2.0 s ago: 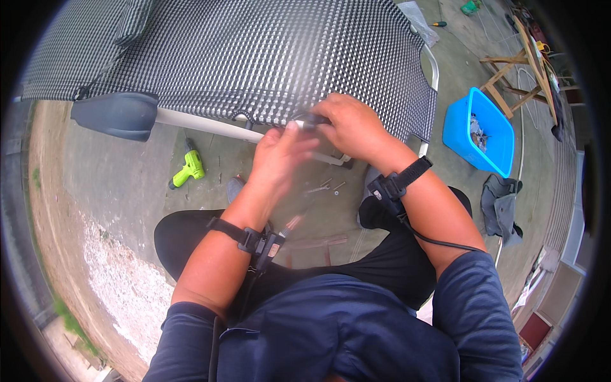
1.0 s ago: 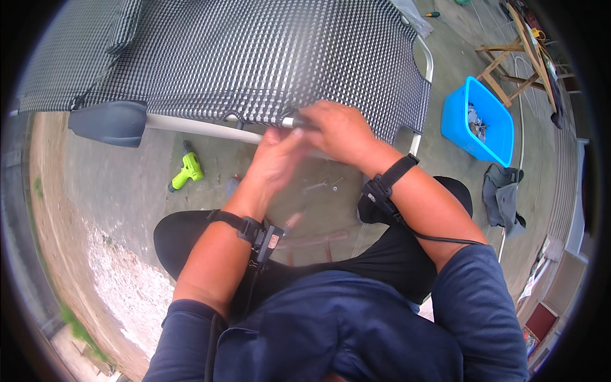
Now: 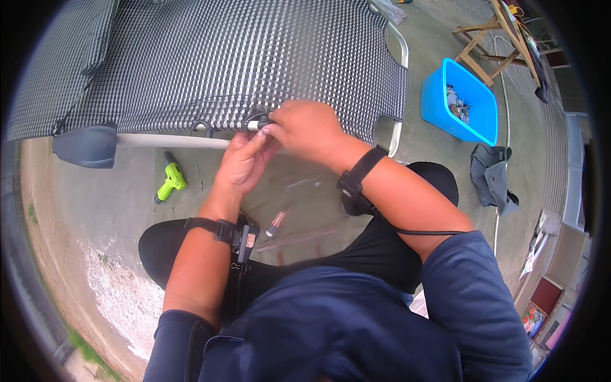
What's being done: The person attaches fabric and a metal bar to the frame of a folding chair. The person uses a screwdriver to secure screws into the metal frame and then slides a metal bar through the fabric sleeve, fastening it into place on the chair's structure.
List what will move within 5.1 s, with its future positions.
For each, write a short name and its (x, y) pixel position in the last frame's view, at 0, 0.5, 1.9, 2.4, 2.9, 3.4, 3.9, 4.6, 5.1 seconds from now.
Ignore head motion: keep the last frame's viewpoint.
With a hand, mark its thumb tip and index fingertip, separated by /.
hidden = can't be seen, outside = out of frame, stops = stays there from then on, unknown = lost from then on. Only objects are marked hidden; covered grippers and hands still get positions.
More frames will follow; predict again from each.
checkered folding lounge chair: (212, 69) (253, 66) (266, 52) (273, 54) (271, 51) (272, 49) (257, 56) (240, 62) (238, 61)
left hand: (263, 129)/(267, 120) (290, 129)/(284, 116) (312, 100)/(299, 97) (315, 97)/(303, 93) (315, 98)/(298, 96) (317, 106)/(305, 102) (307, 116)/(303, 110) (268, 124)/(274, 122) (264, 121)/(265, 118)
right hand: (270, 130)/(282, 126) (345, 137)/(342, 136) (389, 142)/(373, 131) (382, 133)/(374, 125) (385, 134)/(375, 125) (390, 141)/(377, 131) (366, 147)/(342, 139) (316, 114)/(298, 108) (317, 115)/(298, 108)

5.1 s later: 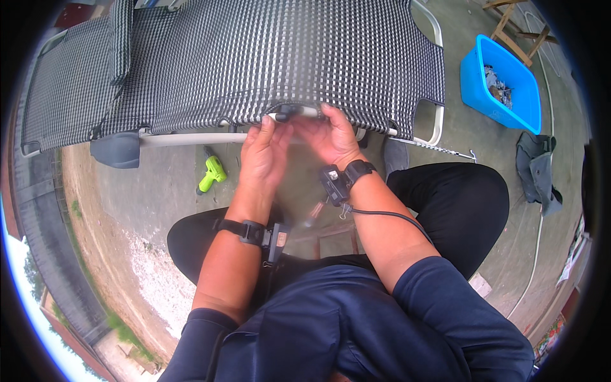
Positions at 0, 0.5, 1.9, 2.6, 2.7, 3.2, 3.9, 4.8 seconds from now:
checkered folding lounge chair: (234, 62) (228, 67) (190, 91) (196, 97) (198, 97) (201, 97) (199, 98) (201, 105)
left hand: (266, 117)/(270, 114) (263, 122)/(270, 118) (243, 134)/(248, 132) (244, 131)/(250, 129) (243, 131)/(250, 129) (247, 132)/(253, 128) (246, 131)/(250, 133) (247, 131)/(251, 128)
right hand: (323, 106)/(307, 100) (317, 123)/(308, 132) (254, 147)/(264, 136) (269, 136)/(268, 128) (269, 136)/(269, 128) (271, 139)/(273, 128) (263, 142)/(274, 133) (261, 141)/(273, 133)

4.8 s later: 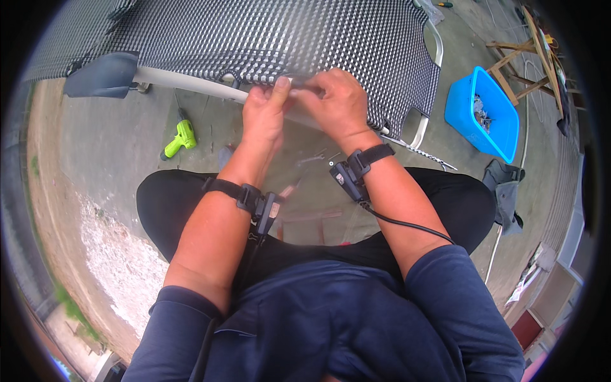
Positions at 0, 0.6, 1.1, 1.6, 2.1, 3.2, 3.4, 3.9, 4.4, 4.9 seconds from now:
checkered folding lounge chair: (241, 34) (248, 32) (250, 31) (256, 33) (262, 35) (270, 26) (273, 25) (277, 21) (293, 6) outside
left hand: (284, 78)/(283, 79) (298, 96)/(302, 91) (298, 87)/(303, 83) (310, 91)/(316, 89) (308, 89)/(311, 86) (301, 86)/(300, 77) (305, 84)/(303, 75) (305, 84)/(298, 70) (312, 75)/(319, 69) (305, 67)/(306, 59)
right hand: (299, 92)/(314, 88) (316, 92)/(317, 85) (318, 87)/(317, 78) (325, 87)/(322, 78) (330, 88)/(326, 78) (336, 86)/(332, 75) (337, 86)/(333, 75) (335, 85)/(333, 73) (336, 76)/(340, 66) (336, 61)/(336, 52)

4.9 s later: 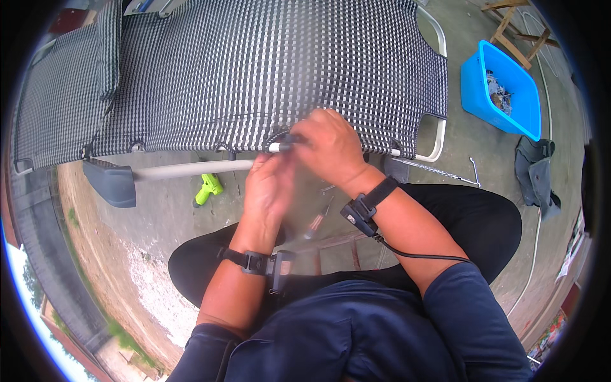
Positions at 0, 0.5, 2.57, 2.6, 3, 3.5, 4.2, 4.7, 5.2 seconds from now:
checkered folding lounge chair: (229, 78) (242, 84) (126, 147) (127, 148) (129, 143) (121, 141) (87, 184) (83, 160) (83, 125)
left hand: (277, 153)/(276, 142) (269, 127)/(264, 117) (173, 225)/(184, 223) (171, 224)/(183, 220) (162, 173)/(168, 172) (160, 173)/(166, 170) (91, 256)/(75, 253) (85, 228)/(63, 216) (44, 149)/(34, 133)
right hand: (303, 142)/(300, 134) (311, 147)/(312, 142) (260, 193)/(253, 186) (259, 193)/(252, 186) (246, 190)/(237, 182) (240, 186)/(231, 178) (260, 235)/(266, 206) (253, 203)/(264, 181) (207, 164)/(217, 146)

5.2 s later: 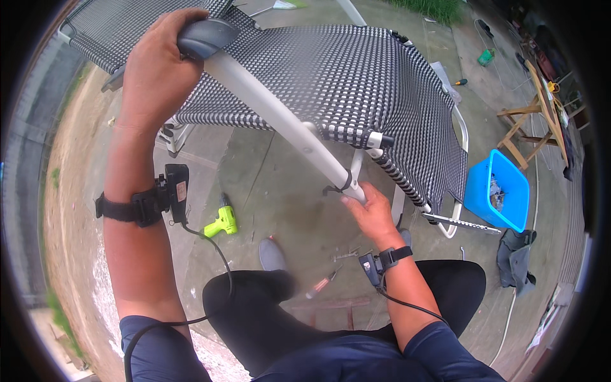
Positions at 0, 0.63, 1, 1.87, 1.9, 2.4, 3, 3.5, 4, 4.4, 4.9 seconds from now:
checkered folding lounge chair: (291, 81) (247, 144) (128, 166) hidden hidden hidden hidden hidden hidden hidden hidden
left hand: (191, 48)/(202, 12) (185, 118)/(173, 93) (78, 143)/(66, 119) unknown
right hand: (345, 200)/(353, 188) (307, 208)/(318, 204) (260, 245)/(274, 236) outside unknown

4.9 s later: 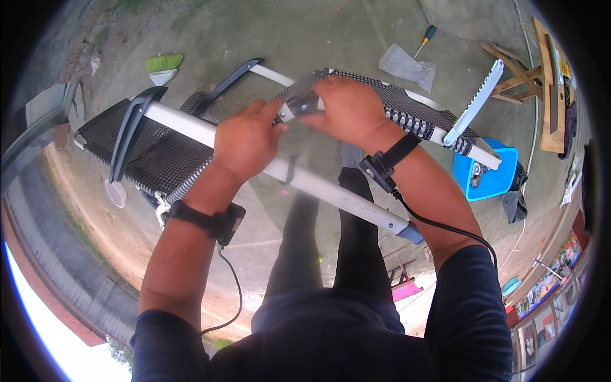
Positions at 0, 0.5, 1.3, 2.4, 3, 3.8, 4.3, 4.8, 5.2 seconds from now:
checkered folding lounge chair: (220, 138) (234, 135) (234, 134) (247, 131) (241, 130) (303, 131) (349, 127) (348, 120) (353, 116)
left hand: (282, 127)/(280, 103) (292, 126)/(284, 109) (287, 119)/(281, 109) (297, 118)/(290, 107) (295, 118)/(287, 106) (331, 119)/(322, 101) (339, 119)/(330, 102) (334, 118)/(325, 99) (339, 114)/(330, 96)
right hand: (310, 120)/(321, 99) (318, 115)/(319, 96) (322, 115)/(321, 102) (332, 116)/(329, 104) (330, 115)/(328, 101) (470, 153)/(478, 136) (503, 112)/(506, 106) (509, 101)/(499, 95) (508, 97)/(499, 94)

